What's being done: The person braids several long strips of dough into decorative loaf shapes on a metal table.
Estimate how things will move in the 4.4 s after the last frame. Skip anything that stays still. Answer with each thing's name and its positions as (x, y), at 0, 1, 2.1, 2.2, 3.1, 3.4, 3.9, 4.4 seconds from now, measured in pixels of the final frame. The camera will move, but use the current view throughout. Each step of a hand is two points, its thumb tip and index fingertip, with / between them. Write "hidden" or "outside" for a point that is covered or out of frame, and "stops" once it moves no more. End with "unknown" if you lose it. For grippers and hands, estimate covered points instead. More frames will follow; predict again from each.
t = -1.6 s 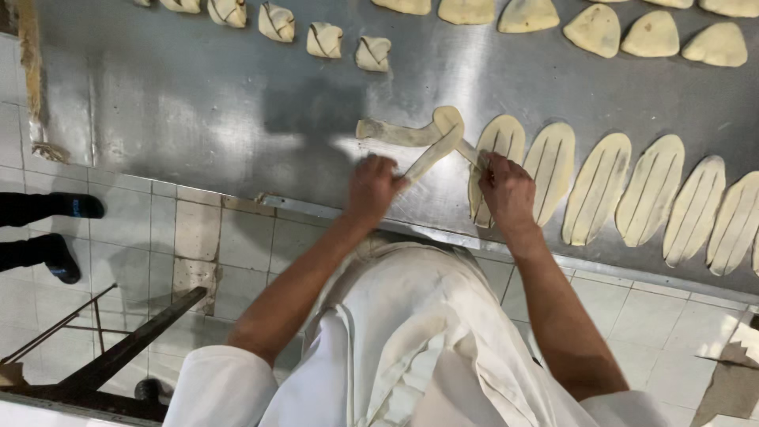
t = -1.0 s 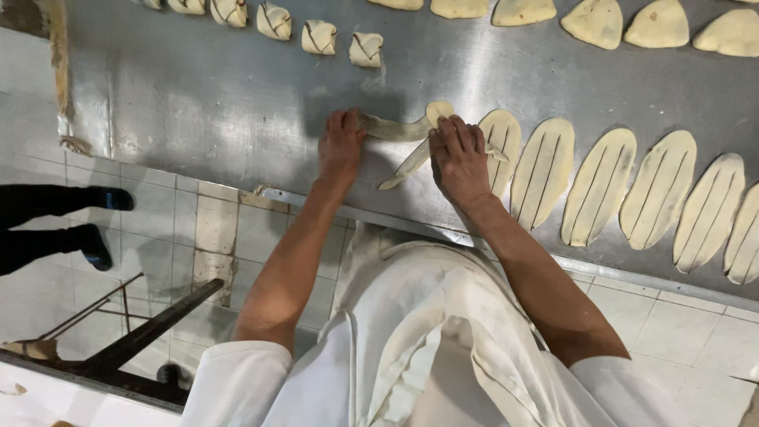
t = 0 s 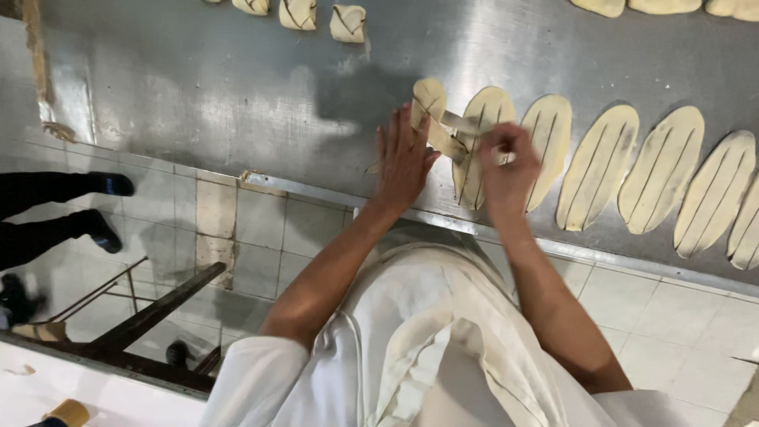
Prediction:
slit dough piece for braiding: (431, 114) (432, 116) (439, 112) (443, 107) (419, 113) (396, 107) (419, 67) (417, 78)
left hand: (433, 157)/(420, 119) (438, 177)/(432, 157) (434, 149)/(424, 135) (437, 147)/(429, 136) (420, 140)/(405, 133) (402, 152)/(387, 130) (426, 114)/(412, 81) (430, 123)/(423, 89)
right hand: (483, 140)/(491, 133) (470, 156)/(477, 152) (456, 157)/(460, 152) (438, 163)/(439, 157) (422, 174)/(417, 153) (407, 144)/(406, 128) (435, 105)/(429, 81) (428, 99)/(426, 74)

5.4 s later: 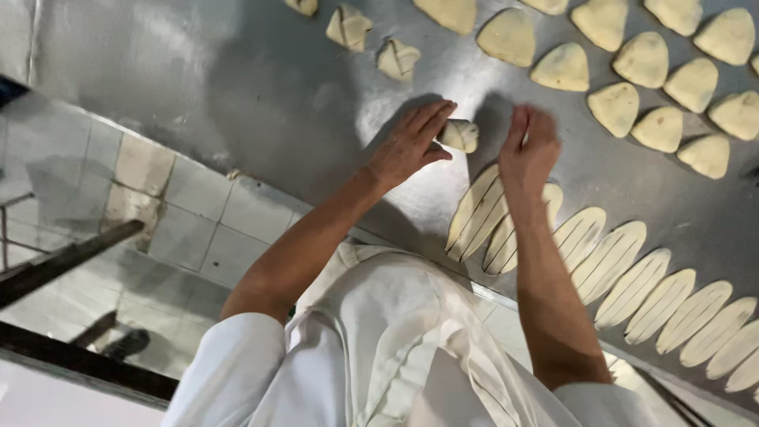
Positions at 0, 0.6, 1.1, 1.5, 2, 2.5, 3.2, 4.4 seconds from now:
slit dough piece for braiding: (459, 135) (448, 136) (451, 91) (429, 93) (389, 58) stops
slit dough piece for braiding: (477, 211) (477, 211) (477, 211) (477, 211) (477, 211) (437, 184) (439, 163) (455, 179)
left hand: (449, 159)/(452, 108) (335, 185)/(309, 152) (391, 180)/(383, 156) (422, 104)/(431, 74) (399, 184)/(385, 180) (404, 194)/(401, 188) (401, 174)/(396, 169) (428, 201)/(421, 192)
right hand: (523, 114)/(519, 112) (461, 139)/(476, 104) (442, 109)/(462, 70) (421, 104)/(427, 76) (485, 214)/(492, 196) (416, 189)/(412, 203) (458, 128)/(449, 134) (445, 225)/(449, 226)

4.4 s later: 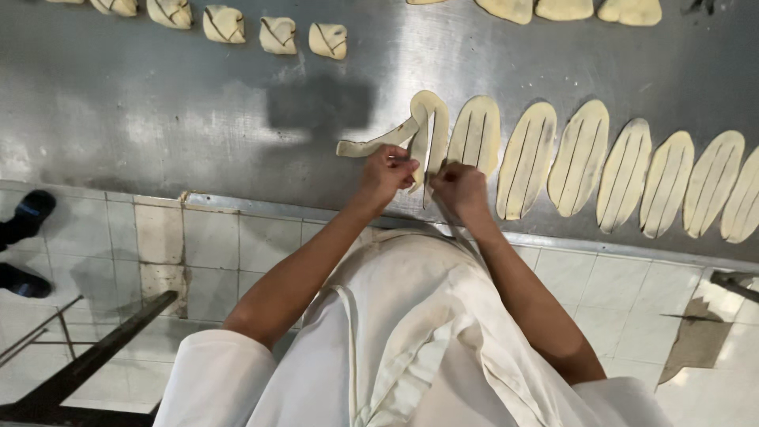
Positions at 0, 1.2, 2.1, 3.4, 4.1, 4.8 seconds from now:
slit dough piece for braiding: (425, 130) (404, 112) (429, 92) (422, 87) (452, 98) (421, 99)
left hand: (412, 163)/(404, 157) (399, 154)/(400, 142) (395, 144)/(388, 136) (421, 146)/(425, 124) (436, 140)/(430, 131) (410, 124)/(403, 107)
right hand: (435, 181)/(440, 181) (452, 146)/(456, 141) (428, 133)/(430, 117) (435, 141)/(439, 125) (465, 147)/(465, 137) (420, 137)/(420, 119)

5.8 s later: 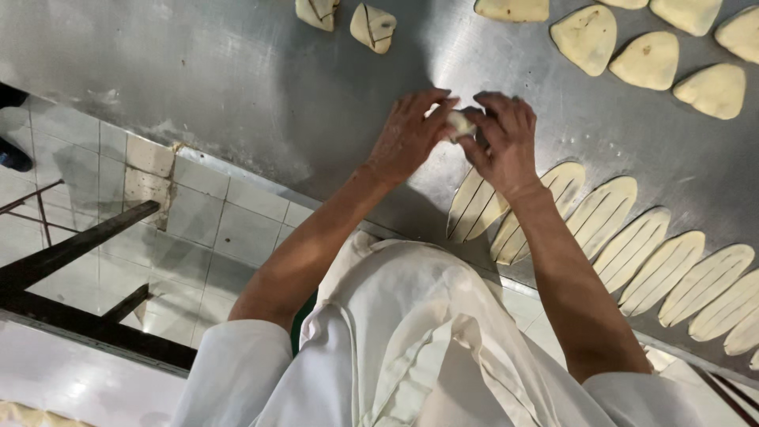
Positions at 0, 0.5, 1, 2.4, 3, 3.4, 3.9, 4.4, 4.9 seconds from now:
slit dough piece for braiding: (459, 123) (471, 113) (469, 112) (368, 31) stops
slit dough piece for braiding: (477, 204) (477, 204) (477, 204) (429, 174) (425, 166) (421, 168) (455, 183) (473, 174) (475, 163)
left hand: (454, 140)/(457, 105) (460, 140)/(468, 89) (354, 160)/(332, 128) (405, 194)/(404, 197) (407, 198)/(397, 193) (386, 158)/(379, 149) (445, 181)/(449, 141) (453, 185)/(454, 186) (482, 203)/(490, 188)
right hand: (459, 140)/(467, 115) (486, 104)/(489, 91) (467, 57)/(469, 49) (427, 198)/(426, 205) (447, 141)/(446, 135) (442, 150)/(439, 151) (478, 201)/(489, 208) (469, 211)/(474, 218) (536, 196)/(539, 181)

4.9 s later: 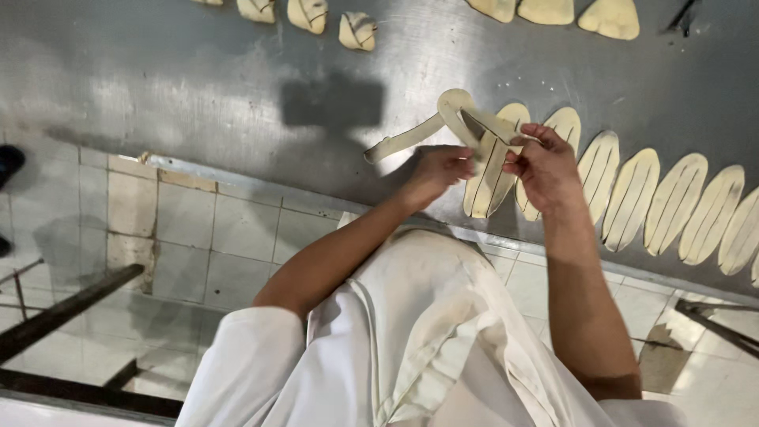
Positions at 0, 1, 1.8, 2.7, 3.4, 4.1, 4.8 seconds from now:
slit dough piece for braiding: (459, 120) (457, 114) (458, 107) (448, 104) (446, 99) (462, 97) (471, 114)
left hand: (470, 165)/(476, 151) (467, 165)/(470, 147) (409, 152)/(400, 141) (425, 146)/(419, 140) (435, 145)/(423, 128) (457, 147)/(452, 141) (455, 141)/(451, 130)
right hand: (520, 147)/(521, 133) (497, 146)/(504, 139) (448, 170)/(448, 148) (486, 131)/(492, 129) (459, 143)/(462, 137) (465, 149)/(481, 124) (464, 165)/(466, 128)

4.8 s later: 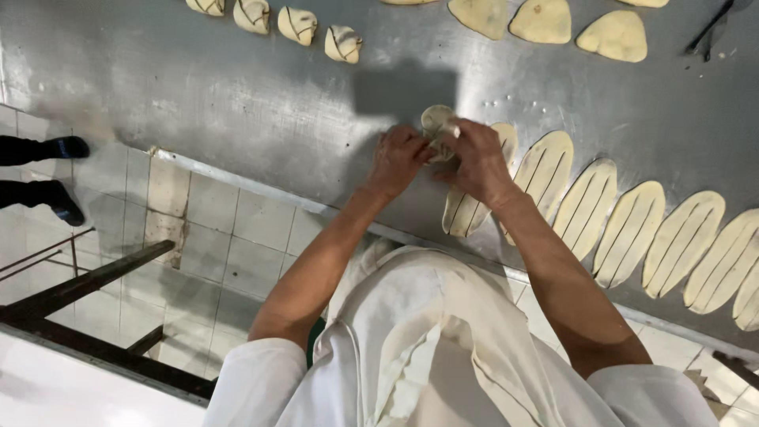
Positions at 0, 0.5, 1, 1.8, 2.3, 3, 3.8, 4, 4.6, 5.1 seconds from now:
slit dough piece for braiding: (439, 133) (441, 136) (439, 111) (428, 122) (409, 83) (324, 72) (355, 74) stops
slit dough piece for braiding: (474, 190) (474, 190) (474, 190) (474, 190) (474, 190) (474, 190) (456, 173) (466, 172) (445, 171) (467, 192)
left hand: (434, 155)/(430, 144) (439, 146)/(435, 123) (446, 134)/(449, 91) (341, 172)/(323, 146) (370, 159)/(355, 135) (355, 88)/(348, 62) (412, 207)/(406, 189) (435, 209)/(427, 197) (417, 175)/(415, 165) (453, 180)/(459, 151)
right hand: (440, 180)/(442, 143) (448, 156)/(451, 128) (462, 110)/(460, 101) (443, 135)/(455, 95) (414, 106)/(427, 68) (505, 225)/(516, 210) (429, 190)/(417, 198) (451, 188)/(446, 187) (463, 130)/(460, 135) (492, 203)/(496, 202)

